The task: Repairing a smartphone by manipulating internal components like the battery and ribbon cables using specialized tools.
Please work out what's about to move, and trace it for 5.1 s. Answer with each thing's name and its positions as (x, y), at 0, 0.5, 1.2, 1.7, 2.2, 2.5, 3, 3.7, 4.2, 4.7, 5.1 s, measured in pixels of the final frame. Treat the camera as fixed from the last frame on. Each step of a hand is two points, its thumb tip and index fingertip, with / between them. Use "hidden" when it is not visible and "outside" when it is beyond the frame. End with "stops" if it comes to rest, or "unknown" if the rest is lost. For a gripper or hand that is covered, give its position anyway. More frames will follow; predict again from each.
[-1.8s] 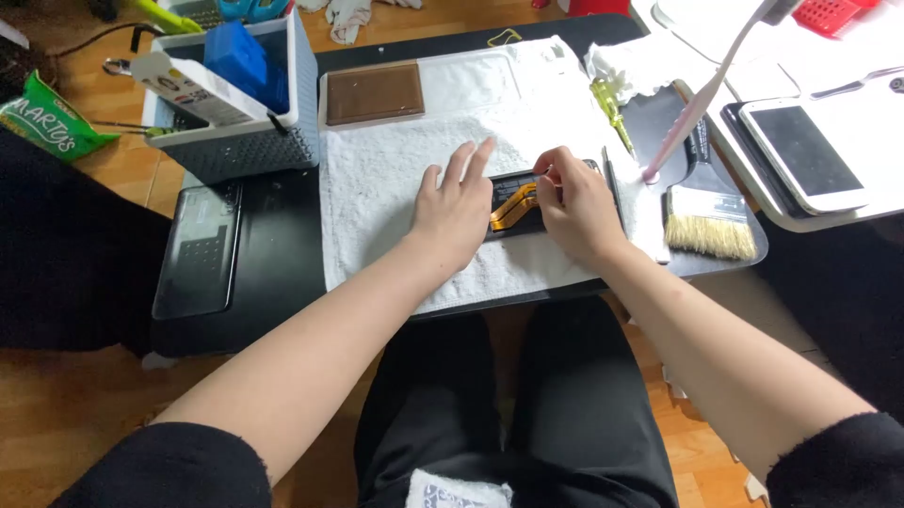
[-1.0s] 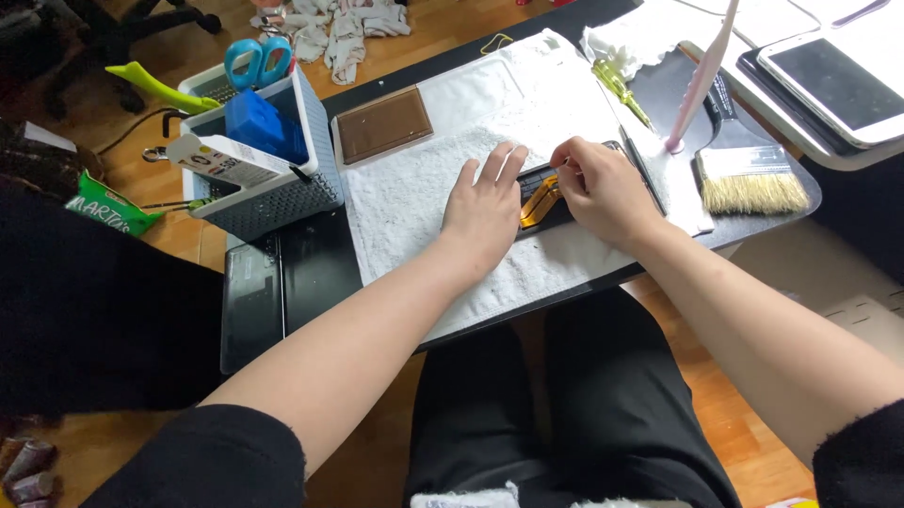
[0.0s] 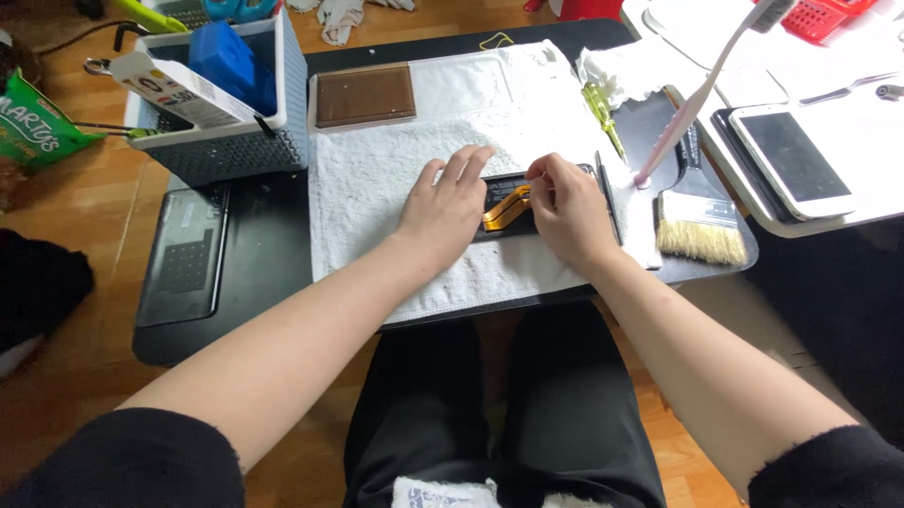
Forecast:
left hand: (469, 203)/(466, 202) (465, 211)/(466, 205) (479, 195)/(472, 192) (426, 132)/(434, 133) (423, 136)/(423, 132) (415, 144)/(410, 131) (374, 108)/(373, 99) (391, 140)/(399, 130) (442, 193)/(441, 164) (451, 195)/(446, 170) (454, 197)/(449, 179)
right hand: (538, 182)/(528, 177) (536, 183)/(529, 177) (535, 186)/(525, 183) (535, 187)/(525, 184) (535, 187)/(525, 183) (536, 187)/(526, 182) (536, 187)/(528, 193) (536, 180)/(537, 176) (477, 197)/(473, 204) (468, 202)/(464, 211) (468, 211)/(467, 220)

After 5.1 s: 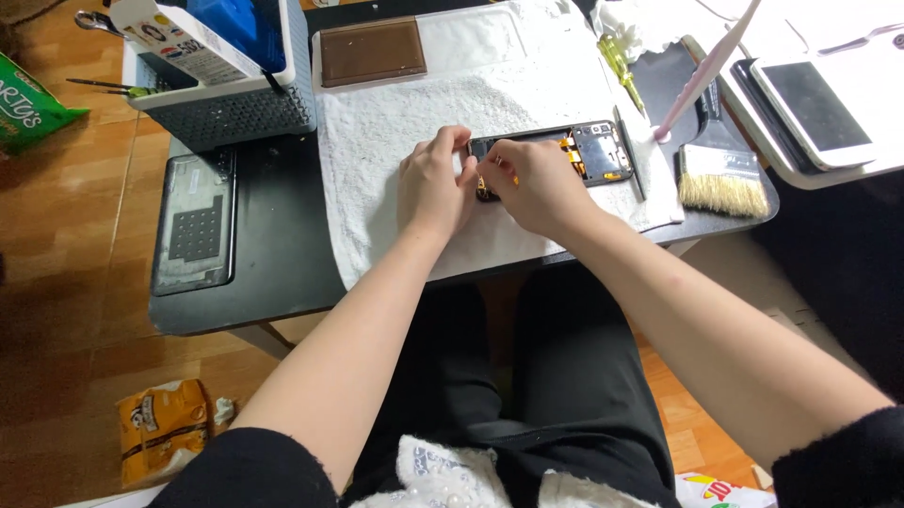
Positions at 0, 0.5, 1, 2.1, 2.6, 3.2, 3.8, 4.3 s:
left hand: (472, 159)/(466, 140) (470, 161)/(469, 140) (476, 182)/(468, 130) (459, 200)/(468, 132) (488, 192)/(466, 133) (491, 196)/(473, 136) (491, 198)/(466, 131) (486, 192)/(472, 142)
right hand: (491, 170)/(488, 180) (494, 172)/(500, 185) (486, 177)/(488, 180) (486, 162)/(483, 174) (499, 179)/(485, 179) (491, 182)/(484, 190) (488, 170)/(476, 156) (499, 171)/(484, 159)

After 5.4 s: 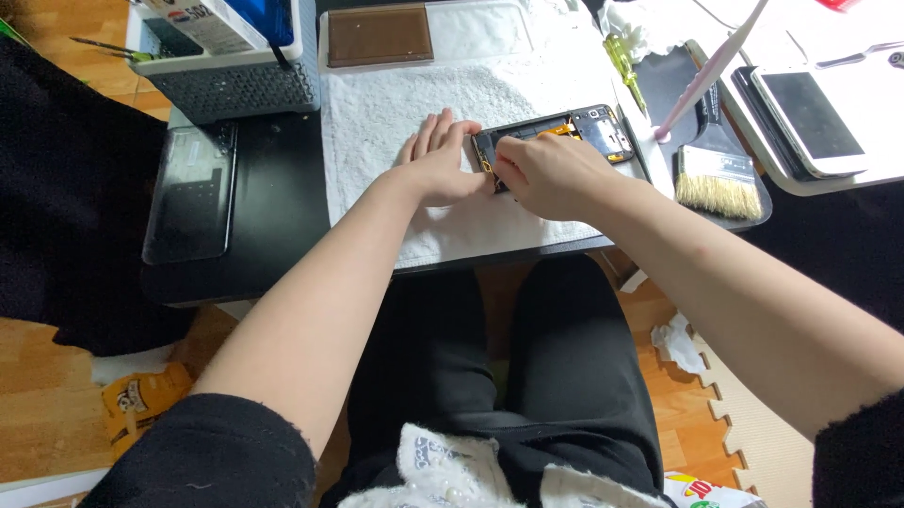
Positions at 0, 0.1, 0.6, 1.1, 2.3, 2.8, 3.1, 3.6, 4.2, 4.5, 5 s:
small silver precision screwdriver: hidden hidden hidden hidden hidden hidden hidden hidden (511, 181) (518, 170) (524, 162)
left hand: (493, 179)/(474, 131) (489, 181)/(477, 130) (456, 189)/(476, 126) (487, 183)/(475, 131) (486, 187)/(476, 135) (504, 184)/(477, 136) (490, 185)/(475, 135) (488, 182)/(474, 133) (500, 183)/(474, 135) (498, 188)/(485, 149) (500, 192)/(512, 183)
right hand: (501, 164)/(511, 176) (497, 159)/(514, 178) (500, 169)/(492, 163) (500, 166)/(507, 183) (507, 176)/(480, 163) (505, 177)/(487, 165) (498, 152)/(494, 161) (515, 166)/(492, 153) (527, 166)/(491, 126) (533, 157)/(506, 120) (538, 148)/(512, 110)

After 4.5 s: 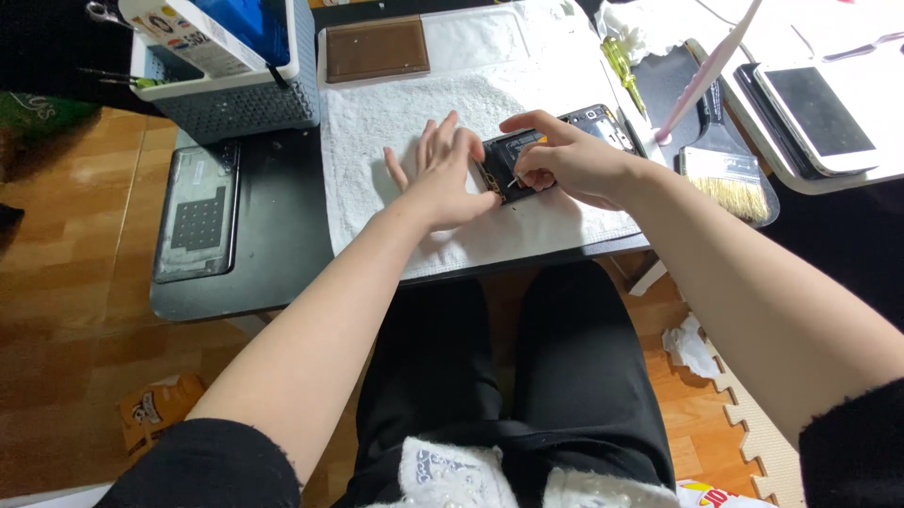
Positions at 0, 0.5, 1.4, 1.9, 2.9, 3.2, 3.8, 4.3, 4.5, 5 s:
opened black smartphone with orange ribbon cables: (554, 152) (550, 151) (547, 151) (551, 152) (550, 155) (549, 153) (545, 145) (487, 142) stops
small silver precision screwdriver: (516, 179) (521, 171) (523, 172) (521, 177) (522, 182) (516, 178) (568, 120) (607, 78) (602, 82) (591, 94)
left hand: (497, 198)/(483, 159) (498, 202)/(511, 193) (497, 193)/(508, 188) (437, 93)/(440, 88) (387, 61)/(385, 57) (473, 130)/(457, 94) (509, 196)/(518, 99) (461, 171)/(443, 120) (480, 153)/(443, 117) (487, 174)/(444, 116)
right hand: (530, 167)/(502, 130) (534, 157)/(508, 120) (538, 155)/(505, 126) (535, 159)/(504, 130) (533, 165)/(502, 142) (528, 163)/(500, 145) (630, 112)/(606, 100) (591, 128)/(592, 97) (569, 130)/(574, 95) (506, 120)/(502, 106)

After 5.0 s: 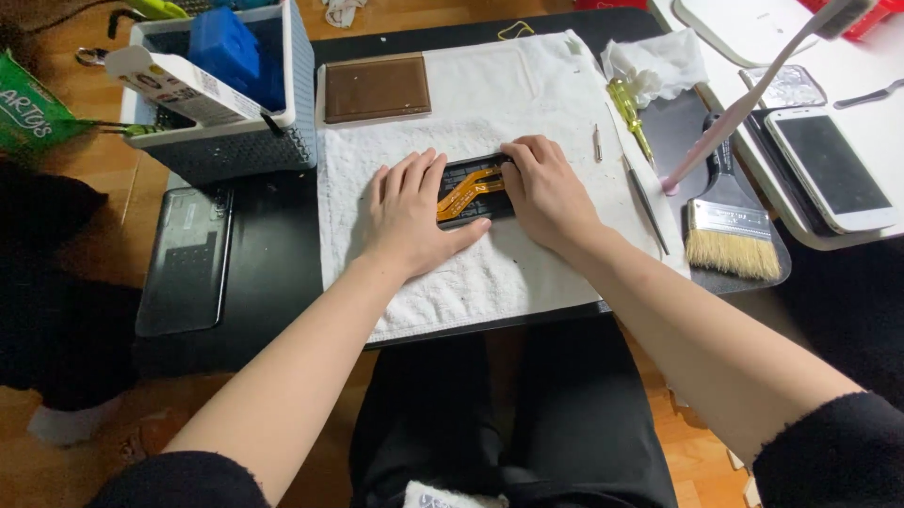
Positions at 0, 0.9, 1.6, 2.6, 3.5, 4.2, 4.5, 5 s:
opened black smartphone with orange ribbon cables: (483, 188) (479, 190) (480, 186) (467, 181) (477, 197) (482, 210) stops
left hand: (488, 225)/(445, 161) (482, 228)/(447, 160) (478, 226)/(446, 157) (475, 218)/(427, 151) (482, 227)/(435, 163) (484, 248)/(445, 176) (478, 226)/(441, 172) (450, 203)/(431, 177)
right hand: (508, 166)/(505, 150) (502, 180)/(499, 143) (487, 198)/(477, 160) (487, 186)/(480, 148) (505, 201)/(499, 161) (499, 200)/(504, 170) (501, 197)/(507, 176) (494, 206)/(506, 170)

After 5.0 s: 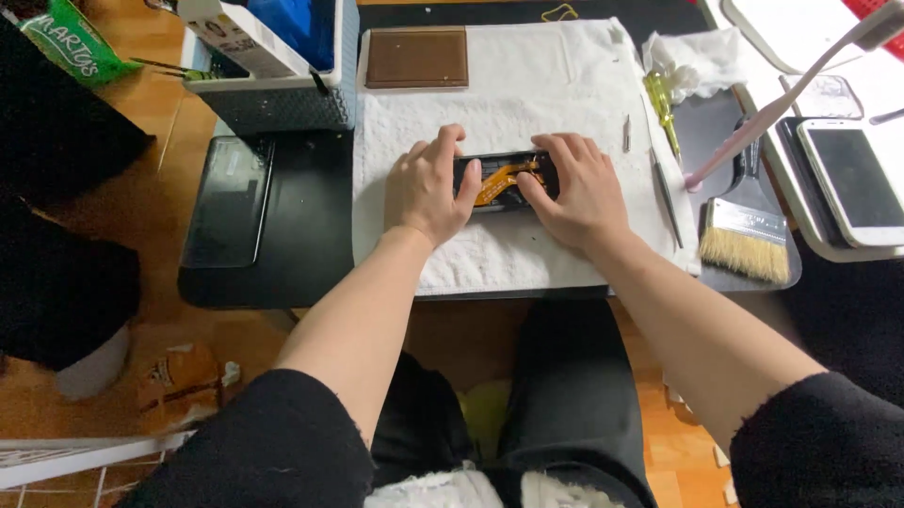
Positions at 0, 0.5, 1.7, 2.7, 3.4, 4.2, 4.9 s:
opened black smartphone with orange ribbon cables: (501, 182) (502, 181) (511, 161) (494, 180) (494, 183) (499, 189) (500, 156)
left hand: (478, 168)/(462, 142) (478, 171)/(463, 156) (430, 95)/(444, 155) (399, 142)/(422, 166) (476, 226)/(431, 161) (470, 238)/(442, 180) (459, 184)/(440, 181)
right hand: (518, 176)/(534, 143) (523, 172)/(534, 150) (606, 128)/(579, 169) (571, 134)/(575, 134) (581, 154)/(573, 150) (590, 152)/(577, 151) (558, 145)/(572, 135)

